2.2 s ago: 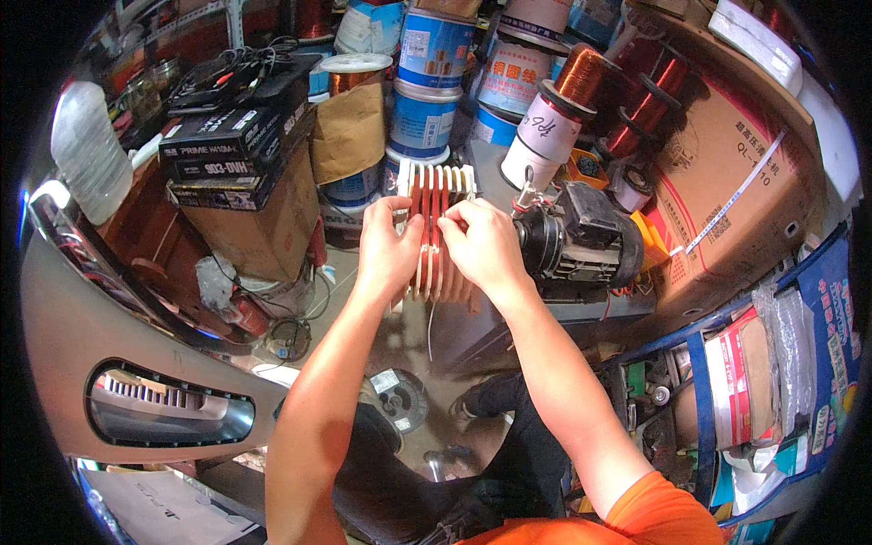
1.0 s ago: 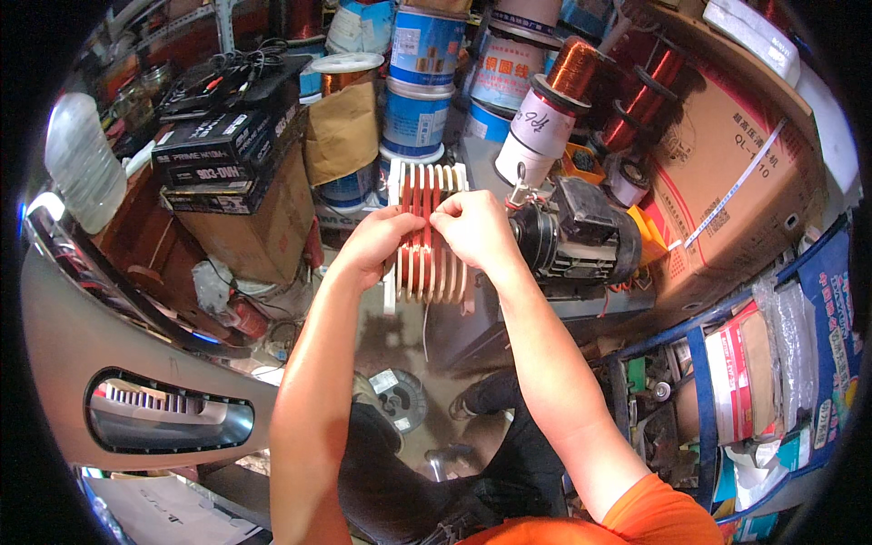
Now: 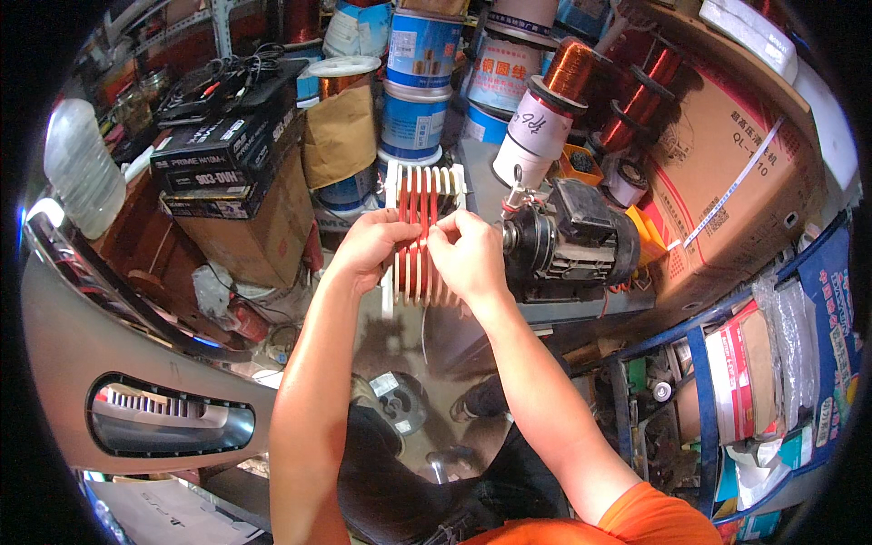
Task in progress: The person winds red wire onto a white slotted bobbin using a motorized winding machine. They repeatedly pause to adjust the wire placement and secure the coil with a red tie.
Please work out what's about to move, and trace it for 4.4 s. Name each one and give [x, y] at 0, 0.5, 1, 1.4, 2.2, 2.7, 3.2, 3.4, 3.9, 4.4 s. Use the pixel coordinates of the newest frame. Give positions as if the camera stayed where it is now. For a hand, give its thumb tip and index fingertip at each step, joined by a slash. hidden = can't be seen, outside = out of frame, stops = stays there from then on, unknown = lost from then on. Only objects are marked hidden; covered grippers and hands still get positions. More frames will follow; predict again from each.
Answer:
left hand: [416, 223]/[423, 219] [405, 220]/[398, 190] [410, 218]/[410, 214] [413, 213]/[412, 208] [408, 218]/[404, 216] [413, 205]/[401, 176] [395, 202]/[384, 205] [395, 203]/[388, 208] [400, 203]/[395, 212] [403, 204]/[398, 212]
right hand: [436, 230]/[441, 234] [434, 229]/[437, 226] [432, 222]/[434, 216] [429, 225]/[431, 219] [445, 222]/[450, 217] [437, 234]/[436, 227] [438, 232]/[440, 228] [424, 225]/[445, 219] [436, 231]/[438, 226] [430, 210]/[457, 216]

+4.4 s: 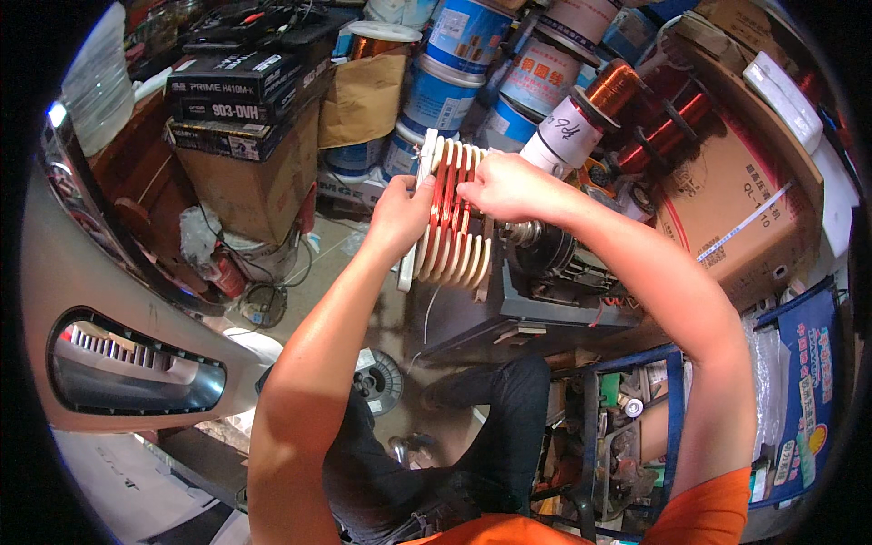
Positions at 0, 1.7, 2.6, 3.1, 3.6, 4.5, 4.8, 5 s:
white slotted bobbin with red wire coils: [452, 214] [414, 216] [444, 213] stops
left hand: [428, 177]/[417, 185] [405, 183]/[405, 191] [406, 180]/[399, 168] [438, 193]/[437, 192] [445, 181]/[438, 202] [425, 187]/[428, 193] [428, 187]/[438, 190] [428, 187]/[437, 190]
right hand: [462, 188]/[485, 200] [631, 251]/[631, 252] [644, 219]/[642, 223] [453, 208]/[457, 213] [462, 215]/[467, 216] [454, 213]/[460, 224] [449, 210]/[455, 220] [447, 208]/[454, 217]

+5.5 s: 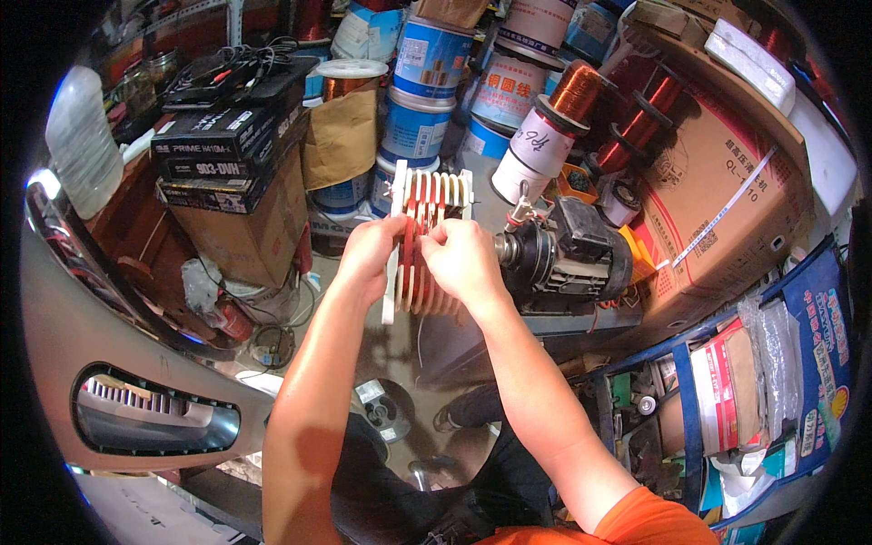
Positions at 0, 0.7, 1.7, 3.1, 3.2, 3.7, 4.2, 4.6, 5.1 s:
left hand: [406, 219]/[416, 222] [413, 225]/[410, 219] [418, 216]/[419, 215] [411, 225]/[407, 223] [403, 226]/[399, 224] [398, 199]/[393, 187] [396, 216]/[398, 226] stops
right hand: [426, 239]/[433, 245] [429, 235]/[434, 239] [435, 227]/[435, 225] [445, 232]/[450, 230] [453, 240]/[458, 238] [447, 244]/[448, 232] [424, 239]/[432, 230] [428, 231]/[430, 216] [432, 234]/[438, 224]

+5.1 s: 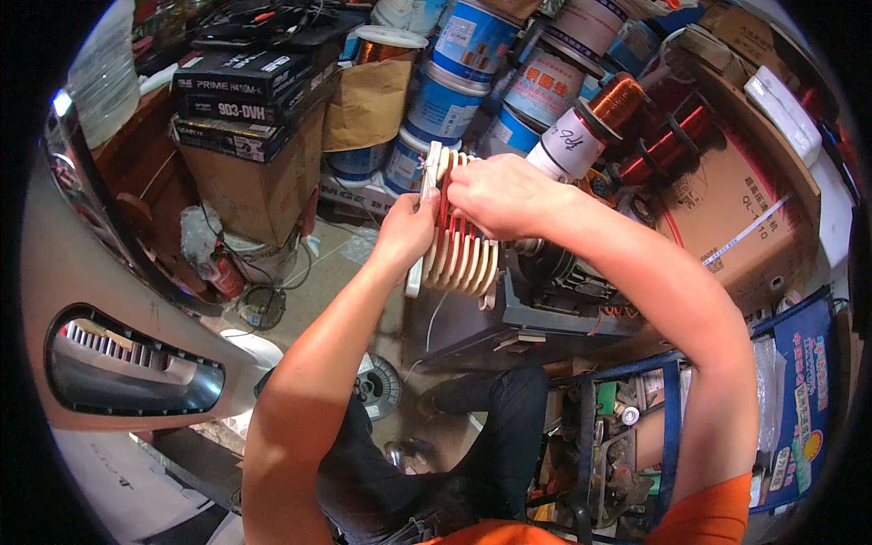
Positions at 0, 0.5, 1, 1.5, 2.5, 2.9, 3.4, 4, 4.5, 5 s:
white slotted bobbin with red wire coils: [459, 222] [459, 222] [446, 223] [442, 223] [433, 219] [439, 223] [451, 224] stops
left hand: [430, 189]/[426, 203] [431, 192]/[424, 203] [416, 191]/[408, 193] [413, 189]/[403, 186] [402, 188]/[399, 188] [409, 187]/[405, 186] [423, 194]/[420, 192] [435, 198]/[444, 205] [437, 197]/[450, 197] [441, 193]/[443, 199]
right hand: [464, 211]/[470, 203] [465, 218]/[467, 205] [616, 102]/[622, 120] [630, 264]/[631, 264] [629, 259]/[629, 266] [649, 255]/[648, 257] [626, 209]/[623, 203] [485, 194]/[479, 190] [483, 196]/[479, 193] [475, 201]/[471, 193]

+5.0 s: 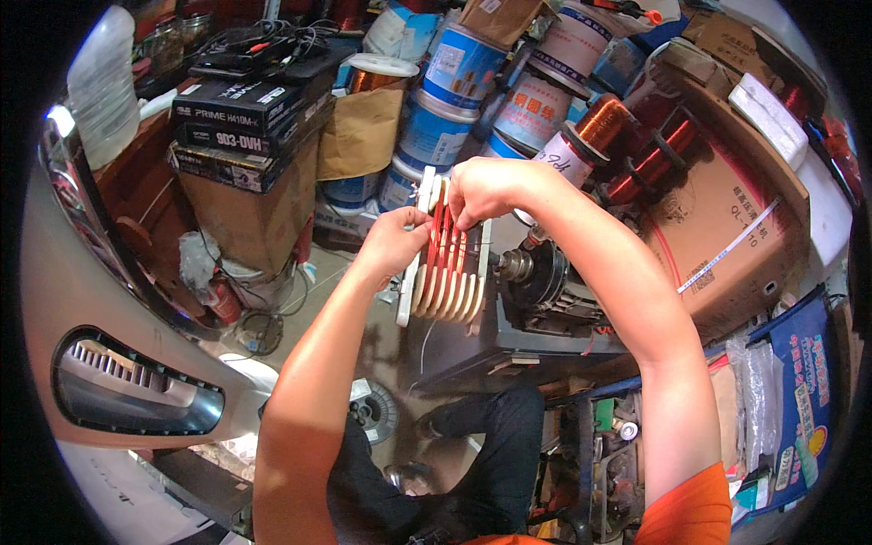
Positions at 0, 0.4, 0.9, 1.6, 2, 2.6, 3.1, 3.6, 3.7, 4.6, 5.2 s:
left hand: [432, 223]/[434, 228] [412, 220]/[409, 222] [430, 204]/[427, 198] [433, 216]/[431, 217] [422, 214]/[421, 214] [436, 205]/[434, 190] [415, 221]/[419, 218] [423, 222]/[424, 218] [420, 223]/[421, 219] [421, 222]/[420, 218] [428, 223]/[425, 219]
right hand: [465, 230]/[461, 222] [456, 226]/[457, 221] [449, 215]/[453, 211] [443, 210]/[440, 208] [448, 220]/[451, 219] [443, 220]/[441, 221] [455, 232]/[441, 219] [436, 215]/[459, 209] [430, 222]/[456, 203] [432, 212]/[433, 191] [437, 203]/[460, 205]

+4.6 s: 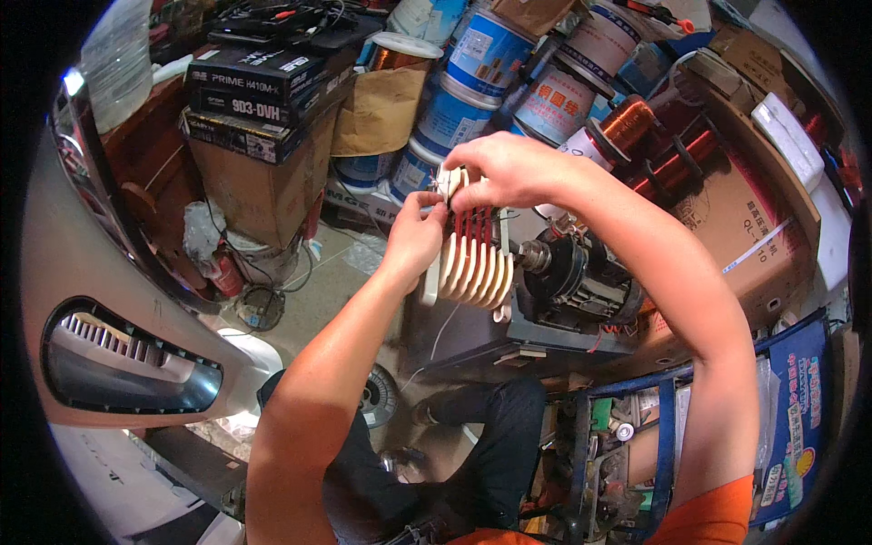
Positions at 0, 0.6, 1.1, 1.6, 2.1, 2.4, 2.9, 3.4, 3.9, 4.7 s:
white slotted bobbin with red wire coils: [469, 241] [478, 241] [442, 230] [427, 228] [422, 210] [443, 222] [445, 230] [427, 226] [430, 229] [452, 229]
red-handled scissors: hidden hidden [618, 324] [618, 324] [618, 324] [618, 324] [618, 324] [617, 319] [616, 315] [529, 386]
thin white wire strand: [440, 334] [440, 334] [440, 334] [414, 329] [450, 301] [431, 321] hidden hidden hidden hidden
left hand: [441, 204]/[439, 200] [447, 205]/[444, 201] [416, 184]/[414, 180] [404, 167]/[417, 167] [380, 221]/[387, 225] [381, 262]/[405, 273] [425, 316]/[409, 291] [415, 326]/[389, 289] [418, 335]/[389, 292] [432, 341]/[408, 297]
right hand: [457, 194]/[457, 173] [461, 185]/[483, 190] [505, 347]/[493, 357] [414, 357]/[409, 340] [444, 337]/[437, 340] [425, 349]/[419, 353] [408, 369]/[403, 365] [602, 312]/[604, 306] [610, 306]/[611, 301] [525, 403]/[519, 377]

